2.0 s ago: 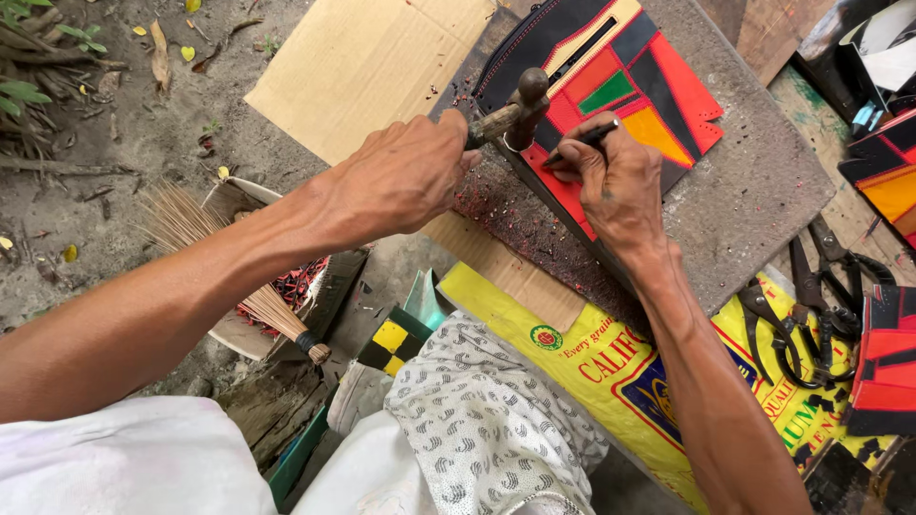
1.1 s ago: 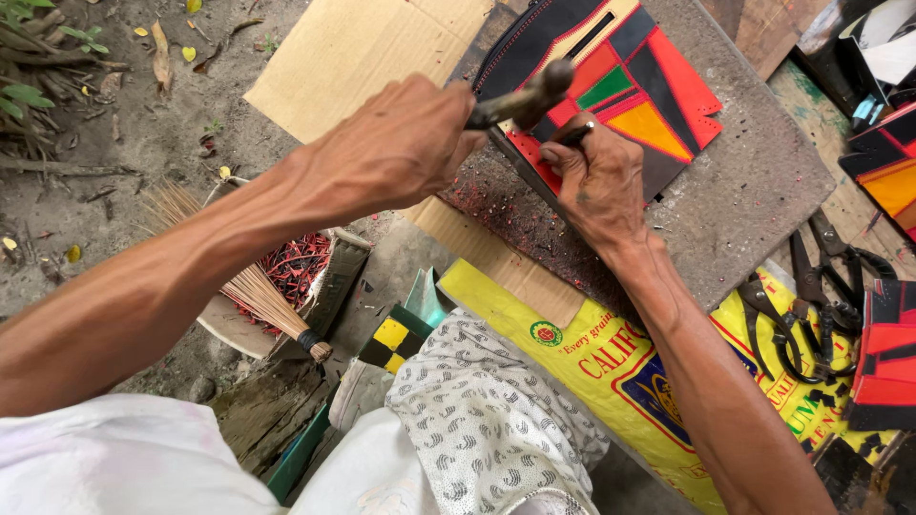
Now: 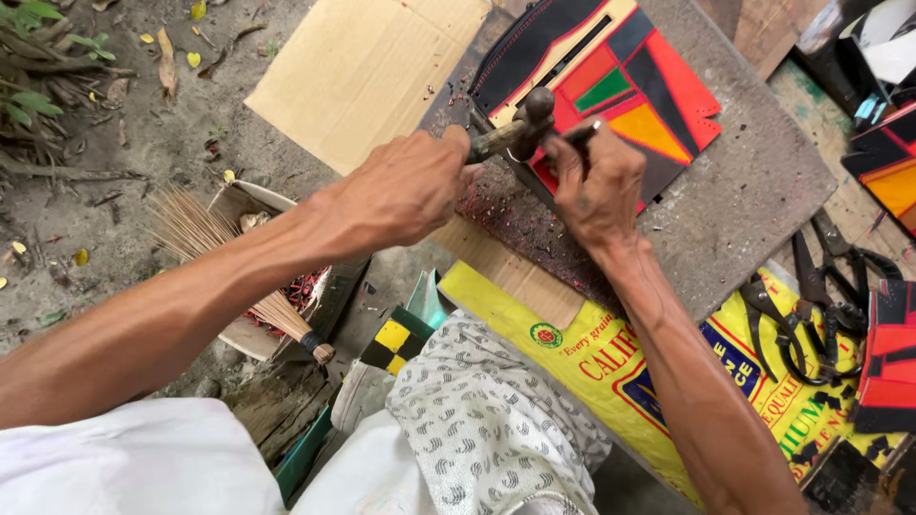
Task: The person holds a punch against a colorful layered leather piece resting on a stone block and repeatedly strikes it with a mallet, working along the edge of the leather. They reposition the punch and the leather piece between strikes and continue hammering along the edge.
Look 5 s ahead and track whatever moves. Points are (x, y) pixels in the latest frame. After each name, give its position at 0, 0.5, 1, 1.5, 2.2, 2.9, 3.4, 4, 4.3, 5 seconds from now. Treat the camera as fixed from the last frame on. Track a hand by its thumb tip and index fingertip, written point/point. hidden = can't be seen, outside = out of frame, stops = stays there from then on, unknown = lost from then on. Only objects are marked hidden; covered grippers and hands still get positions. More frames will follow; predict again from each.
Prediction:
ball-peen hammer: (495, 142) (497, 145) (501, 140) (581, 78) (513, 94) (440, 42) (443, 41) (498, 66) (533, 77) (536, 77)
slim metal punch: (578, 134) (588, 151) (579, 152) (575, 148) (570, 149) (665, 161) (591, 162) (596, 134) (684, 188) (681, 198)
left hand: (479, 168)/(444, 170) (476, 179)/(442, 167) (484, 164)/(447, 161) (552, 128)/(498, 111) (485, 135)/(448, 127) (488, 74)/(450, 45) (482, 74)/(446, 49) (516, 116)/(496, 83) (532, 131)/(527, 102) (533, 133)/(521, 108)
right hand: (557, 138)/(563, 144) (571, 149)/(571, 155) (558, 155)/(567, 160) (552, 154)/(563, 155) (552, 153)/(566, 154) (667, 149)/(662, 156) (576, 159)/(571, 161) (609, 112)/(596, 124) (658, 181)/(653, 173) (648, 198)/(659, 190)

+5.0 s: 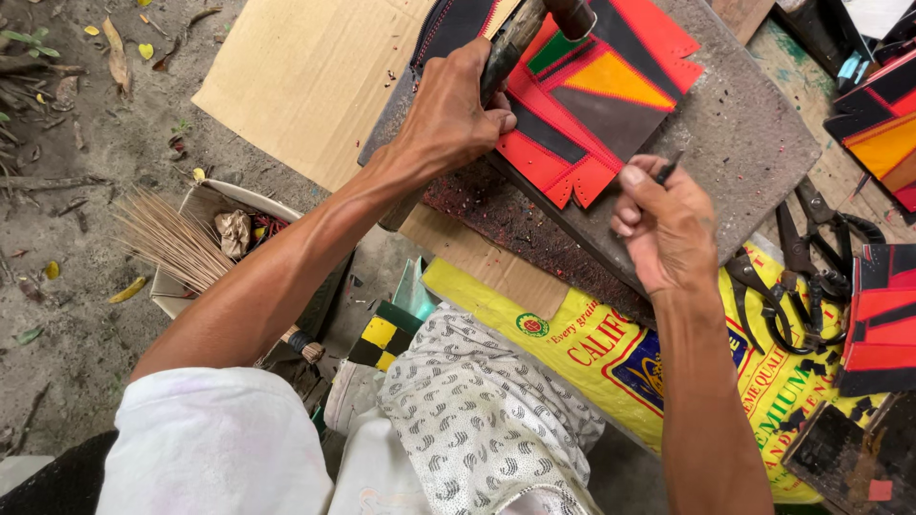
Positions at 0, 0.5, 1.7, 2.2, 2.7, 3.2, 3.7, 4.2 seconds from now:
ball-peen hammer: (504, 54) (506, 61) (536, 76) (537, 75) (532, 77) (489, 46) (465, 48) (469, 97)
slim metal punch: (663, 175) (646, 169) (658, 163) (622, 123) (564, 148) (563, 136) (559, 135) (556, 130)
left hand: (506, 114)/(490, 88) (511, 131)/(489, 95) (519, 153)/(504, 90) (519, 152)/(503, 89) (505, 140)/(499, 93) (479, 101)/(448, 75) (476, 85)/(435, 77) (473, 138)/(424, 127)
right hand: (629, 176)/(640, 167) (589, 171)/(636, 156) (664, 136)/(636, 158) (617, 114)/(608, 114) (552, 140)/(553, 142) (549, 128)/(546, 133) (545, 128)/(543, 136) (532, 127)/(542, 135)

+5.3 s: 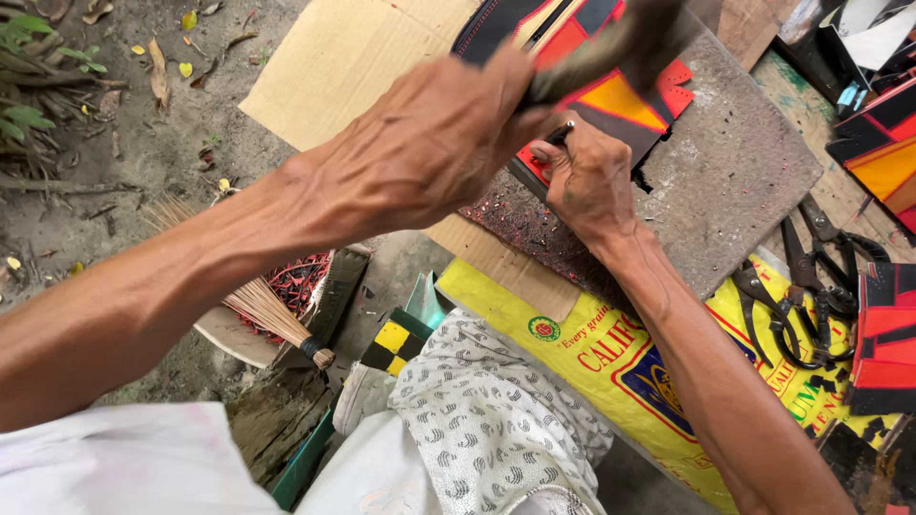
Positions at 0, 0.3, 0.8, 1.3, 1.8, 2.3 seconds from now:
ball-peen hammer: (570, 72) (532, 101) (488, 135) (494, 138) (495, 137) (568, 89)
slim metal punch: (557, 134) (556, 134) (559, 136) (583, 144) (580, 147) (568, 145)
left hand: (541, 120)/(501, 90) (558, 21)/(553, 25) (474, 162)/(438, 162) (478, 169)/(441, 161) (476, 168)/(441, 164) (543, 134)/(504, 109)
right hand: (537, 136)/(549, 138) (538, 135)/(548, 141) (544, 140)/(551, 139) (567, 145)/(567, 153) (561, 146)/(565, 155) (547, 147)/(559, 147)

